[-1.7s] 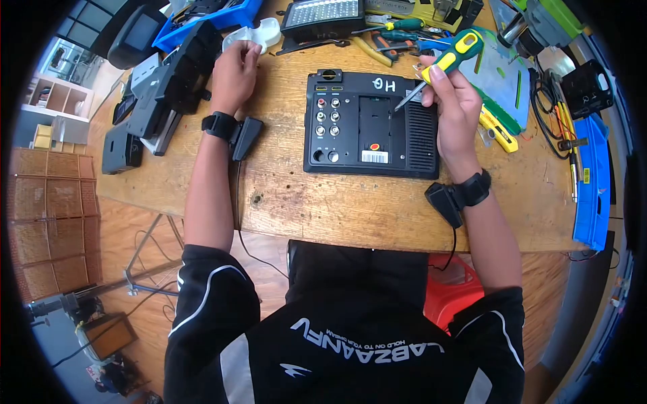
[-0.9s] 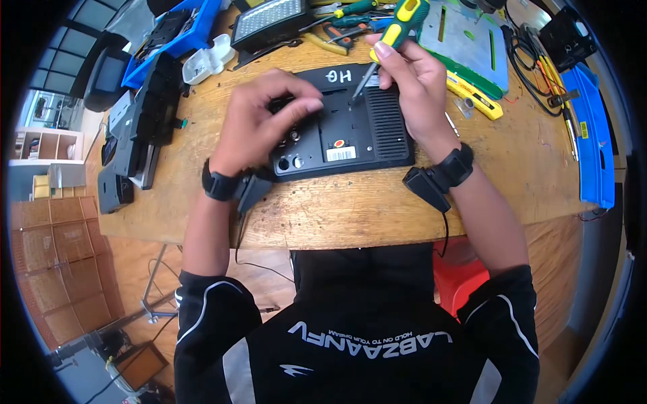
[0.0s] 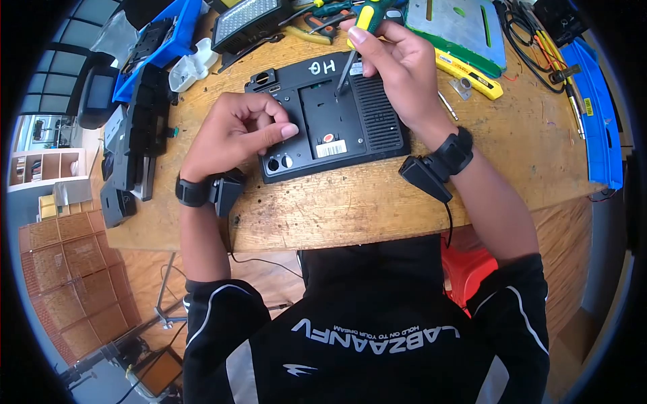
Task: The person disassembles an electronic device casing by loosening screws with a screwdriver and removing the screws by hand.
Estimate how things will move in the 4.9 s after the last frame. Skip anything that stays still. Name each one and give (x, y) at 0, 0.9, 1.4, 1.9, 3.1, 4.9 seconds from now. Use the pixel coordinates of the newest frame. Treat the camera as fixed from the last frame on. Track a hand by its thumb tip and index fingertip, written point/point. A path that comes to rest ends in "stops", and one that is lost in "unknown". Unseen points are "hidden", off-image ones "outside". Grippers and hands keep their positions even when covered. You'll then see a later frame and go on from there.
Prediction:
green and yellow screwdriver: (361, 28) (372, 22) (378, 22) (368, 39) (374, 31) hidden
left hand: (291, 133)/(278, 133) (294, 123)/(292, 118) (290, 165)/(288, 154) (307, 155)/(299, 148) (303, 159)/(293, 154) unknown
right hand: (350, 35)/(340, 28) (355, 36)/(347, 26) (368, 34)/(355, 22) (367, 33)/(359, 29) (365, 36)/(355, 27) unknown

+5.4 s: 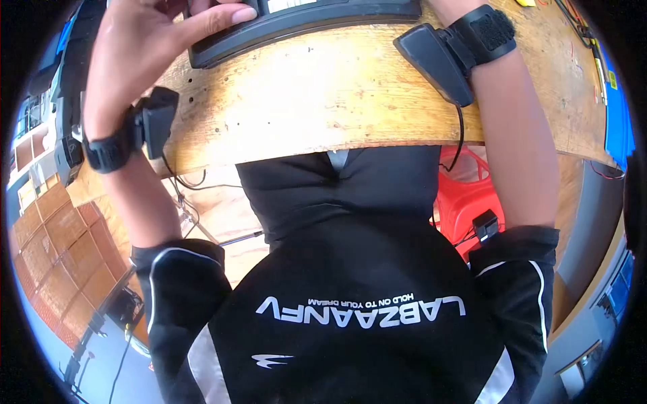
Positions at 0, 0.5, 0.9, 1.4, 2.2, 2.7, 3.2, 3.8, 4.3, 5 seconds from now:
black monitor casing marked HQ: (301, 18) (301, 18) (301, 18) (301, 18) (301, 18) outside outside outside outside outside

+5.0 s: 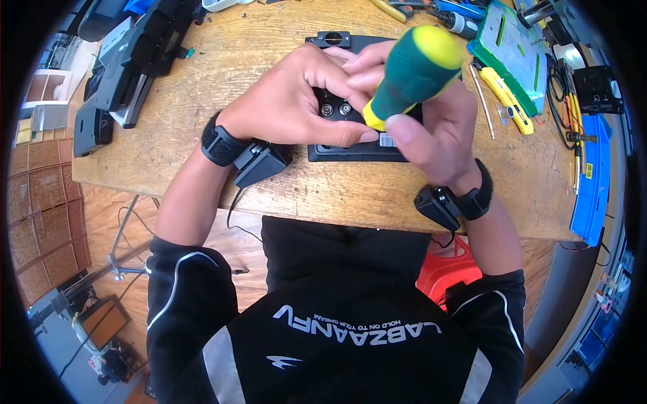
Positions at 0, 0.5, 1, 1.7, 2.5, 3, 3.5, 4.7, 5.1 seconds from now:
green and yellow screwdriver: (400, 88) (395, 84) (392, 79) (384, 80) (396, 83) (408, 72) (507, 41) (469, 39) (463, 36)
left hand: (366, 143)/(371, 121) (368, 142)/(366, 122) (368, 136)/(371, 117) (370, 144)/(368, 119) (354, 135)/(351, 112) (327, 64)/(329, 54) (228, 7)/(220, 8) (246, 16)/(237, 16) (305, 5)/(313, 2)
right hand: (371, 127)/(366, 82) (364, 138)/(366, 86) (371, 128)/(372, 83) (380, 117)/(375, 81) (365, 131)/(384, 88) (377, 115)/(394, 78) (521, 26)/(502, 28) (485, 29)/(462, 31) (479, 26)/(451, 23)

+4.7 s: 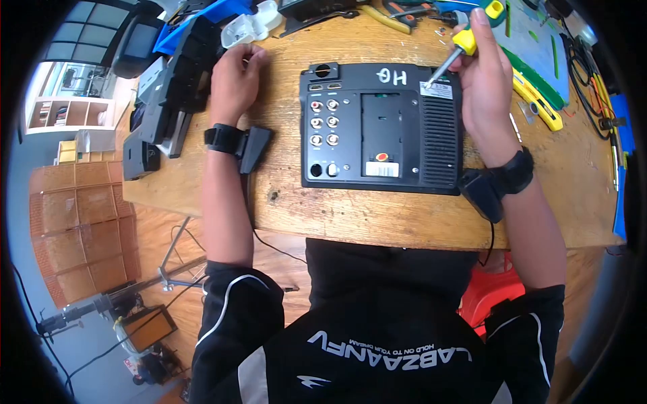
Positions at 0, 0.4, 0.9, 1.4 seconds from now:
green and yellow screwdriver: (469, 36) (461, 34) (448, 35) (443, 38)
left hand: (263, 52)/(256, 53) (302, 40)/(311, 33) (339, 71)/(338, 58) (339, 68)/(336, 55)
right hand: (481, 20)/(460, 29) (471, 19)/(447, 23) (468, 23)/(422, 17) (460, 23)/(421, 22)

